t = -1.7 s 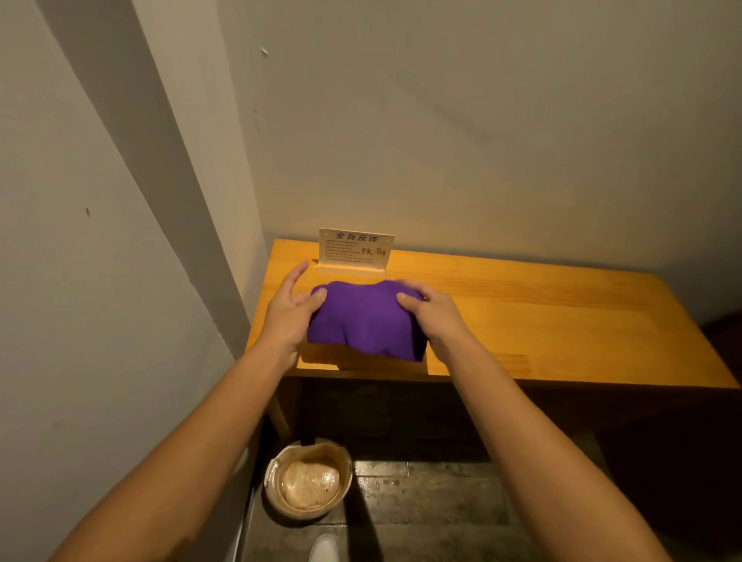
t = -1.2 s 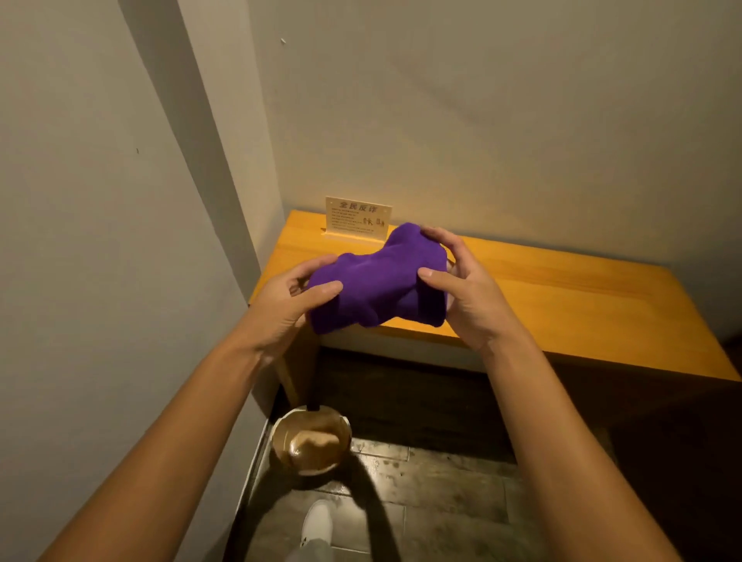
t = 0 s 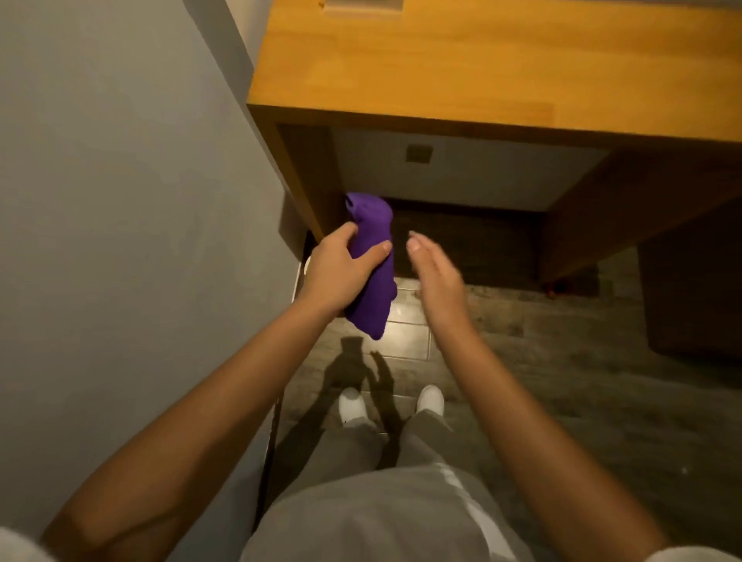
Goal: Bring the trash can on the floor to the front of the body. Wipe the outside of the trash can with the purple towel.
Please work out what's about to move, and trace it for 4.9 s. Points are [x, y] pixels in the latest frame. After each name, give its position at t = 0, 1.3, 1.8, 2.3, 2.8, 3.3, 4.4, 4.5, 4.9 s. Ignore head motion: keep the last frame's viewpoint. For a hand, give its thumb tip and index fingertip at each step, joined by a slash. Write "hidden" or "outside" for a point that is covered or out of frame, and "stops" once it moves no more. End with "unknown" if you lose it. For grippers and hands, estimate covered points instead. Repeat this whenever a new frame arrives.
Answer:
purple towel: [372, 267] hidden hidden [405, 266] [367, 260] [363, 267] [368, 264] [363, 264] [371, 275]
beige plastic trash can: [341, 272] [341, 272] [352, 280] [362, 289] [355, 289] [352, 286] [351, 285] stops
left hand: [388, 239]/[375, 240] [389, 279]/[384, 266] unknown

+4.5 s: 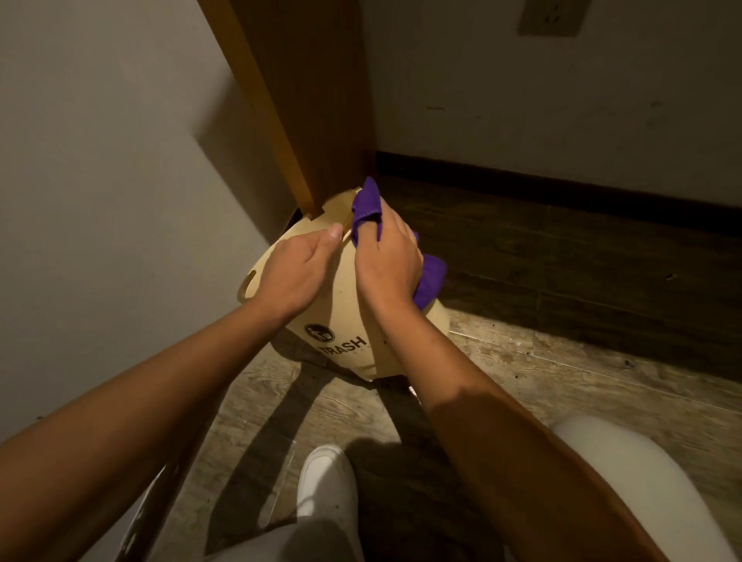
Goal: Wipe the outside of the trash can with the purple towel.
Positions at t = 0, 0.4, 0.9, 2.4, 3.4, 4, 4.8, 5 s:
purple towel: [378, 232] [397, 271] [422, 276] [408, 313] [429, 227] [314, 264] [329, 244] [355, 247]
left hand: [336, 222]/[334, 264] [337, 216]/[342, 252] [348, 248]/[349, 264] [298, 212]/[307, 242] [289, 209]/[295, 241] [289, 211]/[305, 243] [308, 226]/[321, 239] [304, 232]/[314, 247]
right hand: [371, 216]/[377, 196] [374, 276]/[393, 250] [427, 266]/[422, 258] [387, 337]/[410, 302] [454, 205]/[437, 200] [323, 249]/[315, 236] [320, 255]/[331, 225] [349, 245]/[361, 226]

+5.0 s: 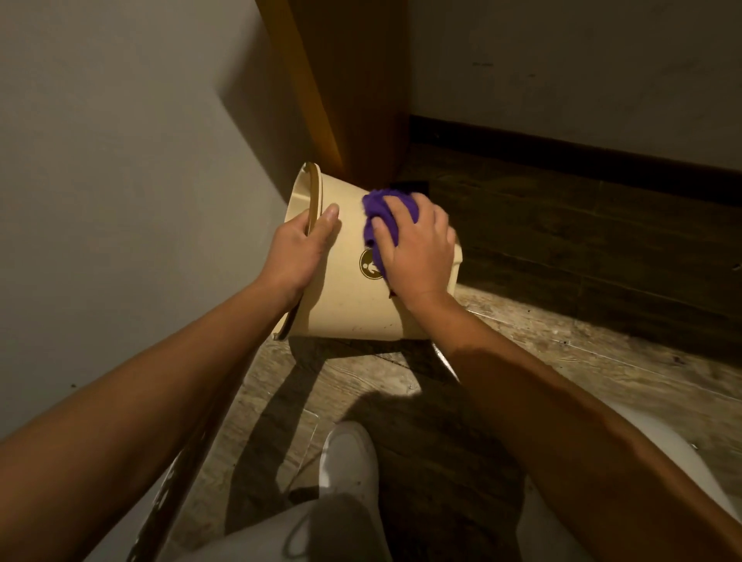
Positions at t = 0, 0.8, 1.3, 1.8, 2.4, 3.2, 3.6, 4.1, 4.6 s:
purple towel: [388, 222] [358, 227] [369, 243] [433, 280] [359, 251] [358, 234] [432, 257] [427, 293] [459, 244]
beige plastic trash can: [359, 261] [364, 268] [348, 277] [352, 272] [359, 263] [370, 273] [358, 261] stops
left hand: [336, 205]/[345, 222] [325, 188]/[355, 221] [322, 234]/[333, 248] [330, 226]/[353, 247] [325, 197]/[358, 240] [331, 219]/[356, 219] [303, 203]/[316, 209] [291, 199]/[308, 215] [289, 194]/[307, 211]
right hand: [383, 220]/[396, 200] [343, 250]/[351, 226] [366, 241]/[378, 219] [439, 265]/[461, 260] [347, 270]/[356, 239] [343, 239]/[353, 207] [426, 259]/[439, 241] [416, 293]/[435, 272] [470, 214]/[483, 196]

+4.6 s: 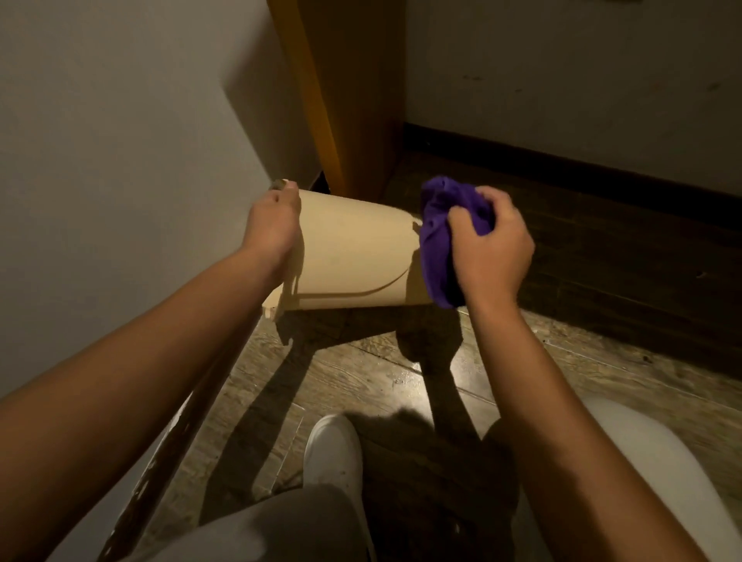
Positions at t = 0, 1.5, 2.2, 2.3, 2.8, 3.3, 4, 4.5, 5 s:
purple towel: [446, 235] [380, 230] [354, 220] [359, 224] [412, 249] [432, 274] [418, 275] [346, 221] [343, 196]
beige plastic trash can: [345, 251] [349, 234] [360, 253] [359, 252] [346, 252] [348, 250] [335, 258] [340, 252] [348, 258]
left hand: [288, 182]/[303, 201] [365, 244]/[381, 217] [335, 195]/[361, 199] [334, 196]/[362, 205] [319, 187]/[336, 195] [333, 174]/[341, 195] [277, 207]/[295, 231] [305, 189]/[337, 230] [311, 198]/[332, 234]
right hand: [458, 206]/[470, 192] [361, 257]/[373, 226] [339, 229]/[352, 194] [345, 232]/[360, 200] [409, 245]/[422, 227] [443, 252]/[458, 241] [426, 258]/[444, 244] [332, 249]/[341, 214] [336, 208]/[337, 183]

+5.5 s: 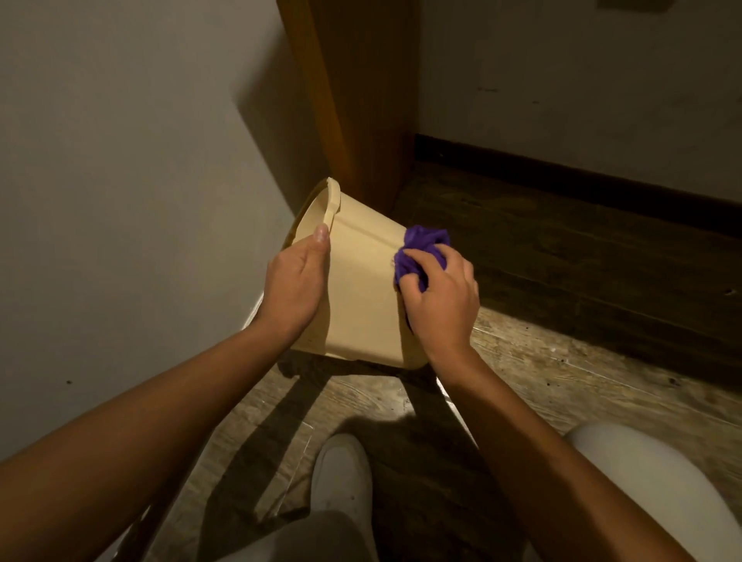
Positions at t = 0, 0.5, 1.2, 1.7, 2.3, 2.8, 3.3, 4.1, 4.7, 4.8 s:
purple towel: [421, 255] [452, 292] [378, 275] [399, 301] [424, 338] [422, 320] [427, 340] [358, 258] [385, 245] [396, 261]
beige plastic trash can: [354, 280] [367, 282] [360, 270] [361, 266] [366, 263] [340, 284] [342, 284] [343, 276] [332, 283] [332, 283]
left hand: [319, 229]/[339, 258] [343, 227]/[358, 254] [338, 210]/[361, 229] [327, 206]/[344, 226] [354, 259]/[352, 266] [327, 249]/[321, 219] [314, 237]/[322, 221] [316, 211]/[332, 228] [330, 246]/[343, 237] [326, 244]/[334, 233]
right hand: [414, 273]/[414, 251] [452, 286]/[463, 265] [365, 298]/[372, 262] [383, 321]/[395, 290] [438, 323]/[459, 307] [435, 306]/[455, 289] [442, 323]/[460, 308] [355, 278]/[365, 238] [388, 233]/[391, 221] [399, 248]/[406, 236]

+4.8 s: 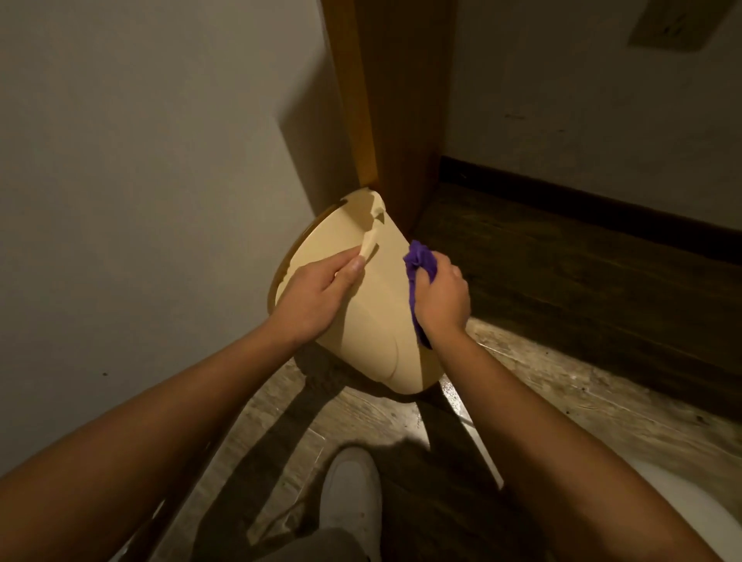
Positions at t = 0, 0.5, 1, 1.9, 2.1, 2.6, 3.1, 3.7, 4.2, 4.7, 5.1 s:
purple towel: [420, 278] [446, 337] [400, 309] [469, 352] [469, 322] [426, 288] [488, 340] [480, 352] [448, 306] [478, 297] [485, 305]
beige plastic trash can: [359, 295] [365, 292] [362, 285] [379, 291] [372, 291] [378, 284] [388, 277] [390, 275] [383, 296] [386, 289] [372, 263]
left hand: [357, 257]/[364, 247] [353, 235]/[360, 232] [363, 227]/[369, 232] [344, 223]/[340, 219] [350, 223]/[341, 208] [363, 247]/[370, 245] [365, 228]/[368, 232] [377, 209]/[364, 217] [417, 255]/[406, 270] [285, 257]/[267, 261] [283, 242]/[294, 279]
right hand: [424, 265]/[430, 254] [453, 322]/[469, 313] [398, 300]/[412, 277] [468, 335]/[486, 317] [475, 298]/[490, 288] [427, 263]/[434, 243] [487, 312]/[497, 299] [475, 303]/[477, 300] [421, 227]/[428, 237] [433, 225]/[449, 245] [457, 240]/[462, 254]

